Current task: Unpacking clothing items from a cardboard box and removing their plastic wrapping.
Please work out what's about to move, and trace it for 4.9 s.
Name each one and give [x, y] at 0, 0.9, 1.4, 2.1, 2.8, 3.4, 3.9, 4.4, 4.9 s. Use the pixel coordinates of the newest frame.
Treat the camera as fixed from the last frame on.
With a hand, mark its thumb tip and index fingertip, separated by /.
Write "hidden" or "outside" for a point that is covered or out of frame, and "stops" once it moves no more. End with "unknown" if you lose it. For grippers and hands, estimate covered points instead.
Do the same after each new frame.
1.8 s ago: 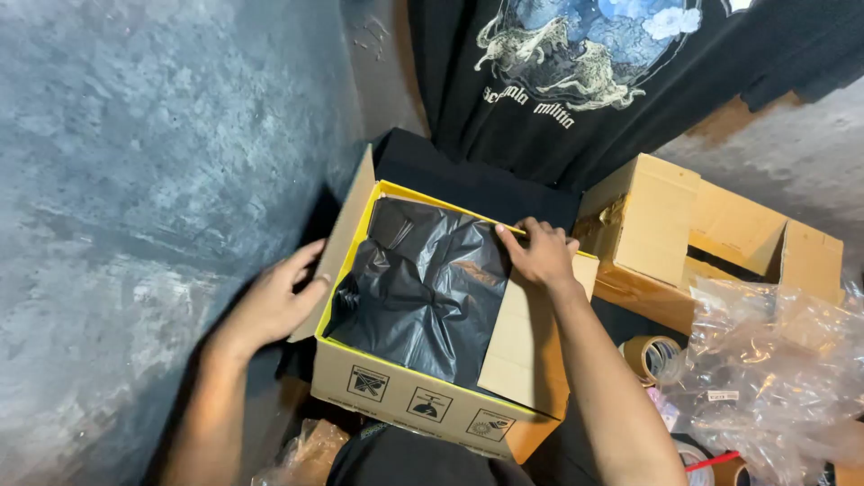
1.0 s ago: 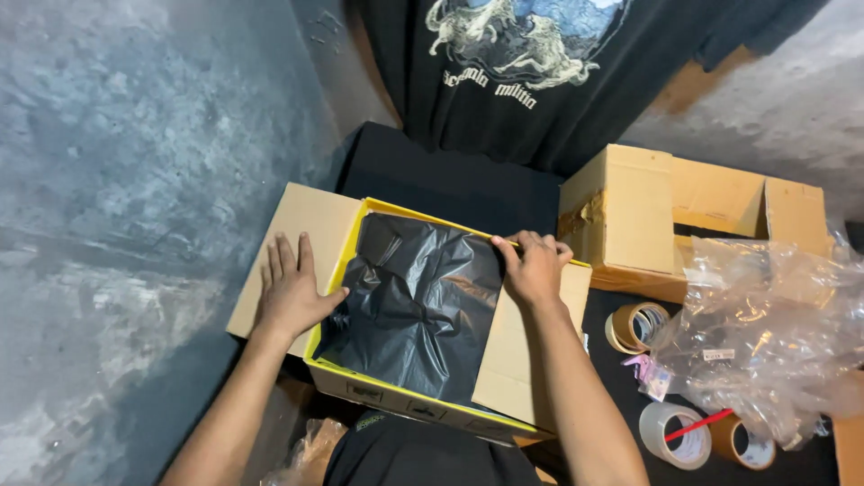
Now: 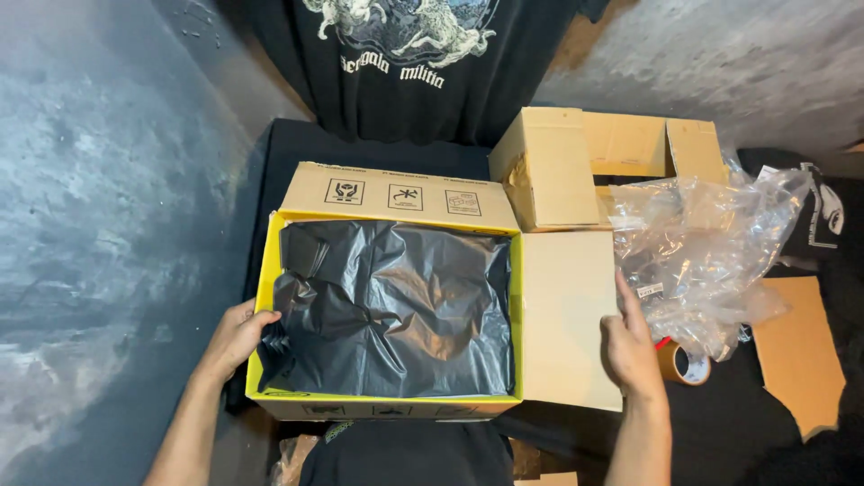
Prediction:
cardboard box with yellow rim: [389, 305] [368, 299] stops
stack of flat black plastic bags: [389, 308] [389, 308] [389, 308] [390, 307] [390, 309] [400, 345] [393, 367] [397, 307] [415, 297]
left hand: [281, 310]/[283, 314] [358, 288]/[331, 246] [343, 250]/[333, 222] [365, 254]/[358, 225] [366, 257]/[360, 234] [352, 376]/[353, 357] [351, 414]/[350, 388] [343, 303]/[334, 298] [329, 251]/[325, 246]
right hand: [606, 323]/[614, 273] [459, 292]/[483, 266] [446, 262]/[468, 234] [444, 263]/[454, 240] [439, 275]/[456, 263] [470, 349]/[483, 297] [475, 348]/[472, 335] [492, 320]/[495, 307] [527, 278]/[526, 280]

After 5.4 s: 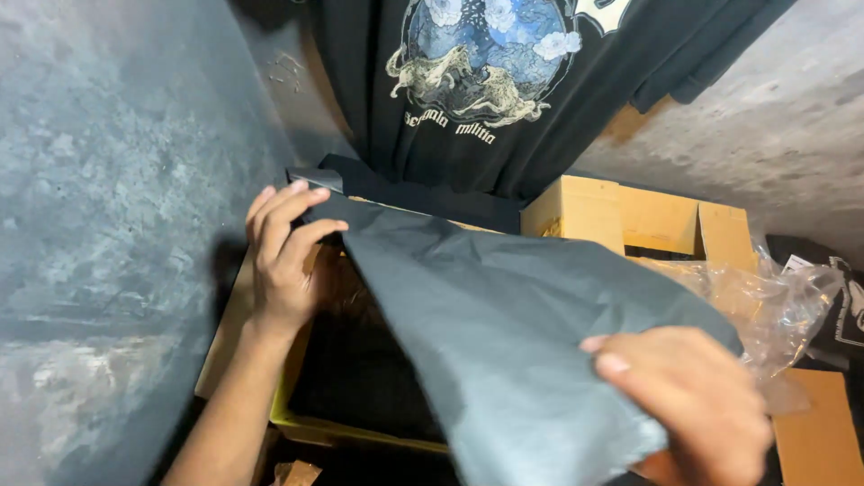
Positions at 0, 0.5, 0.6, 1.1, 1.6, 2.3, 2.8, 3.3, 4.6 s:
stack of flat black plastic bags: [520, 331] [424, 326] [426, 327] [414, 340] [405, 343] [418, 376] [413, 387] [440, 400] [410, 220]
left hand: [338, 242]/[342, 226] [381, 399]/[390, 357] [355, 382]/[389, 351] [371, 378]/[385, 356] [349, 366]/[352, 347] [329, 417]/[307, 365] [332, 465]/[344, 408] [350, 396]/[341, 361] [356, 228]/[341, 211]
right hand: [634, 465]/[602, 365] [487, 427]/[453, 394] [489, 420]/[451, 386] [509, 383]/[515, 330] [474, 372]/[470, 368] [503, 405]/[509, 400] [473, 471]/[480, 411] [557, 402]/[533, 391] [456, 249]/[464, 247]

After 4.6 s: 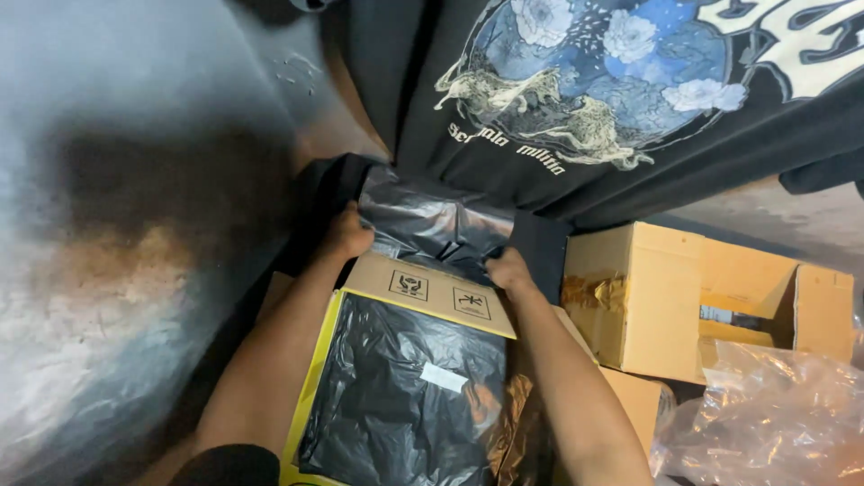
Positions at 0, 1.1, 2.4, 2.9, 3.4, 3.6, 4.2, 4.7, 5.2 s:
black wrapped package with white label: [412, 398] [434, 385] [431, 276] stops
black wrapped package with white label: hidden hidden [439, 395] [463, 420] [460, 224] [445, 200] stops
black wrapped package with white label: hidden hidden outside outside outside outside outside [438, 449] [447, 431]
left hand: [374, 229]/[357, 205] [380, 353]/[335, 319] [396, 354]/[370, 323] [421, 419]/[392, 373] [373, 213]/[334, 184] [376, 340]/[371, 334] [384, 366]/[362, 322] [401, 382]/[400, 361] [415, 386]/[423, 376]
right hand: [484, 265]/[493, 259] [488, 399]/[509, 383] [492, 390]/[519, 381] outside/[509, 481] [579, 287]/[600, 263] [515, 360]/[521, 346] [484, 419]/[495, 410] [487, 472]/[493, 453] [517, 415]/[537, 378]

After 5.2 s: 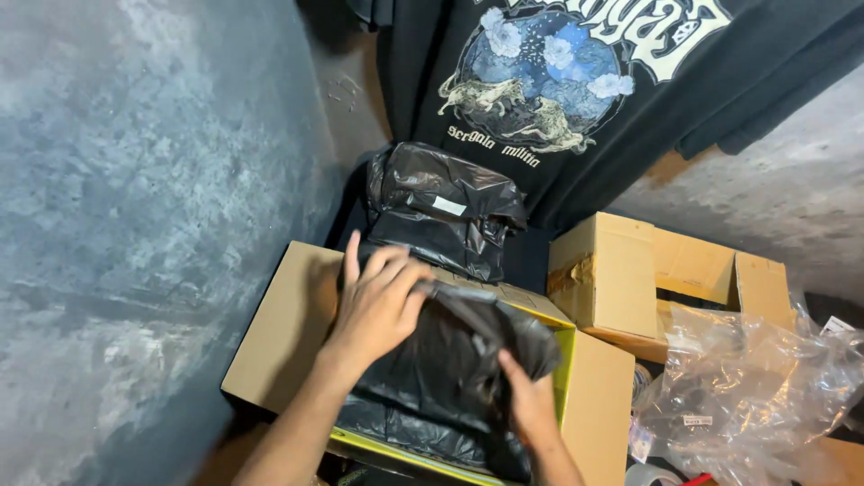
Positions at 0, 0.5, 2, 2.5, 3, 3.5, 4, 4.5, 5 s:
black wrapped package with white label: [445, 354] [360, 197] [360, 197] [360, 197] hidden hidden hidden hidden hidden
black wrapped package with white label: hidden hidden [426, 368] [423, 369] [473, 209] [461, 194] stops
left hand: [422, 293]/[428, 284] [412, 336]/[404, 323] [388, 328]/[361, 305] [393, 337]/[371, 332] [405, 198]/[359, 155] [408, 342]/[394, 318] [413, 354]/[394, 324] [387, 346]/[383, 336] [403, 385]/[402, 368]
right hand: [505, 356]/[522, 335] [515, 342]/[534, 328] [470, 349]/[507, 341] [459, 358]/[493, 351] [562, 227]/[604, 214] [477, 346]/[494, 315] [466, 378]/[482, 378] [480, 386]/[526, 359] [472, 376]/[498, 367]

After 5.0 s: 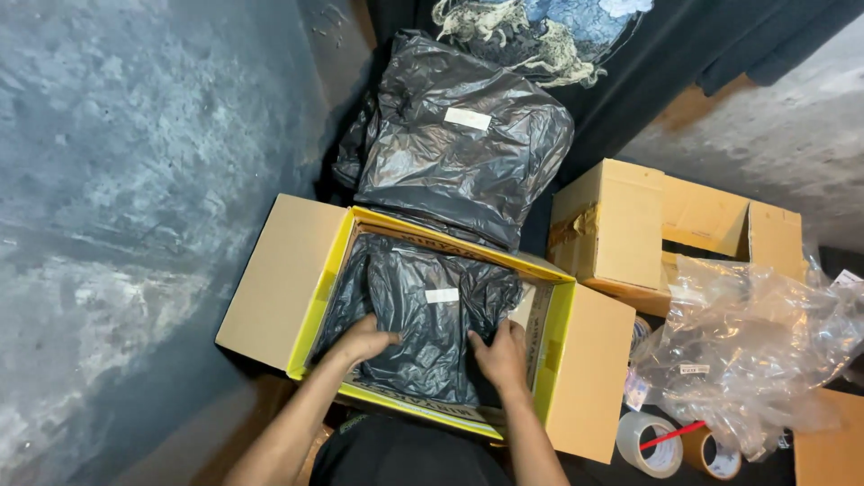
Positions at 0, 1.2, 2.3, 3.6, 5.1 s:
cardboard box with yellow rim: [432, 327] [432, 327] [432, 327] [426, 349] [430, 333]
black wrapped package with white label: [435, 321] [464, 146] [464, 146] hidden hidden
black wrapped package with white label: [348, 283] [348, 283] [426, 328] [459, 164] [459, 164]
left hand: [402, 340]/[402, 324] [386, 284]/[378, 267] [394, 309]/[392, 311] [337, 290]/[336, 242] [347, 246]/[338, 226]
right hand: [471, 332]/[498, 323] [472, 316]/[477, 311] [475, 333]/[482, 314] [553, 355]/[578, 309] [557, 334]/[577, 295]

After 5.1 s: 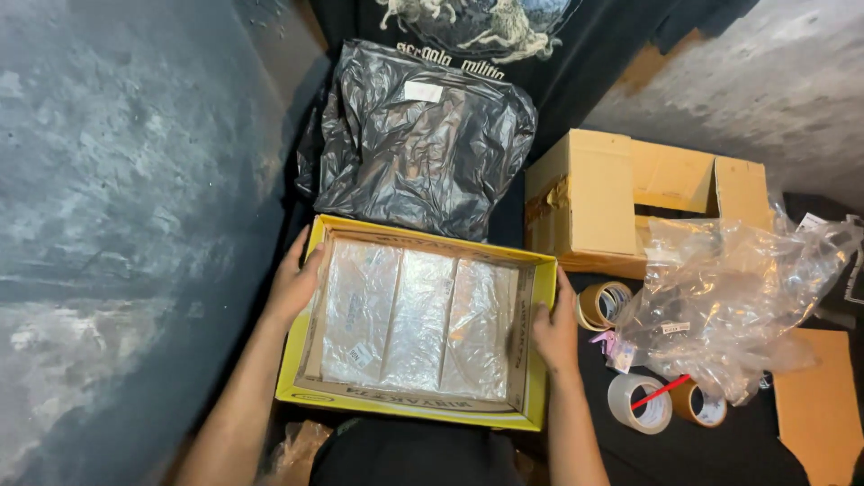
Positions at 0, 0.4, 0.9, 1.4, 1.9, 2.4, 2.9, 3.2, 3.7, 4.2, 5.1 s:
cardboard box with yellow rim: [419, 321] [420, 339] [422, 339] [426, 336] [423, 336] [417, 342] [422, 343] [432, 320] [433, 330] [425, 336] [432, 341]
left hand: [322, 243]/[310, 224] [289, 272]/[294, 277] [239, 292]/[200, 280] [343, 326]/[305, 277] [302, 370]/[296, 358] [291, 378]/[274, 373] [289, 377]/[306, 380] [260, 395]/[288, 368] [314, 376]/[294, 343] [342, 235]/[329, 239] [316, 279]/[323, 255]
right hand: [544, 306]/[559, 265] [564, 315]/[566, 301] [625, 353]/[633, 349] [517, 358]/[519, 330] [540, 396]/[546, 379] [542, 412]/[543, 396] [561, 400]/[552, 416] [604, 429]/[579, 389] [531, 400]/[581, 338] [538, 245]/[537, 261] [573, 335]/[583, 316]

